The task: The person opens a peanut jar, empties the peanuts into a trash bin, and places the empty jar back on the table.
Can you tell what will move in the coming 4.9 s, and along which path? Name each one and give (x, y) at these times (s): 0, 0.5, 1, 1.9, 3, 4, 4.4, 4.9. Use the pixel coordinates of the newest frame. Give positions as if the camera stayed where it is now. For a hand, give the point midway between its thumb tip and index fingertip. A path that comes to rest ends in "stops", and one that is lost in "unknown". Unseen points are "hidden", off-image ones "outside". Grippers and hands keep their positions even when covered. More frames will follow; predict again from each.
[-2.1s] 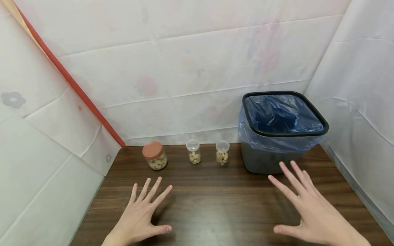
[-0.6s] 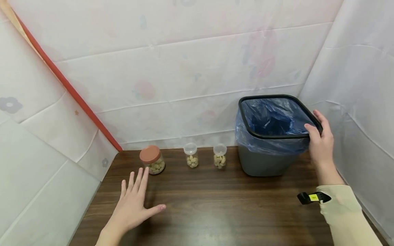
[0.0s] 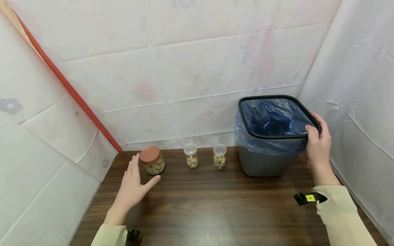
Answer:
large clear peanut jar: (154, 163) (154, 163) (154, 163) (160, 168) (191, 197) (208, 206) (206, 204) (208, 199)
reddish-brown jar lid: (150, 154) (150, 154) (151, 154) (157, 159) (196, 192) (213, 200) (211, 198) (214, 194)
left hand: (142, 165) (141, 155) (145, 154) (155, 161) (192, 195) (208, 200) (206, 198) (208, 196)
right hand: (308, 118) (308, 118) (309, 119) (310, 118) (258, 178) (210, 198) (207, 198) (203, 190)

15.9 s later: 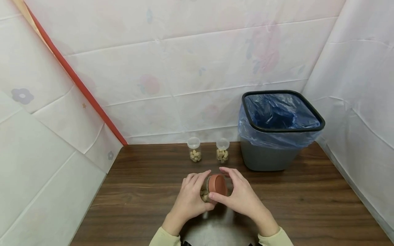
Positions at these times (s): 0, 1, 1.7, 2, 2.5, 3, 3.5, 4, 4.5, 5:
reddish-brown jar lid: (218, 187) (218, 186) (217, 186) (218, 186) (220, 186) (230, 180) (257, 178) (267, 182) (271, 186) (271, 187)
right hand: (210, 181) (209, 184) (209, 185) (209, 188) (212, 188) (223, 180) (248, 178) (260, 183) (263, 187) (263, 188)

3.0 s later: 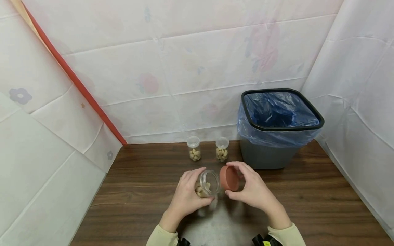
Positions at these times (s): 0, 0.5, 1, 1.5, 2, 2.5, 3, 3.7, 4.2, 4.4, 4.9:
large clear peanut jar: (205, 185) (204, 184) (204, 184) (204, 184) (204, 184) (204, 184) (204, 184) (201, 181) (200, 181) (200, 180) (198, 172)
reddish-brown jar lid: (230, 178) (256, 176) (267, 181) (271, 184) (271, 185) (271, 186) stops
left hand: (205, 185) (203, 184) (203, 184) (202, 183) (203, 183) (203, 183) (204, 184) (200, 181) (199, 181) (199, 180) (196, 171)
right hand: (222, 179) (247, 177) (259, 182) (263, 185) (262, 187) (263, 185) (288, 166) (321, 115) (308, 102) (305, 104) (304, 107)

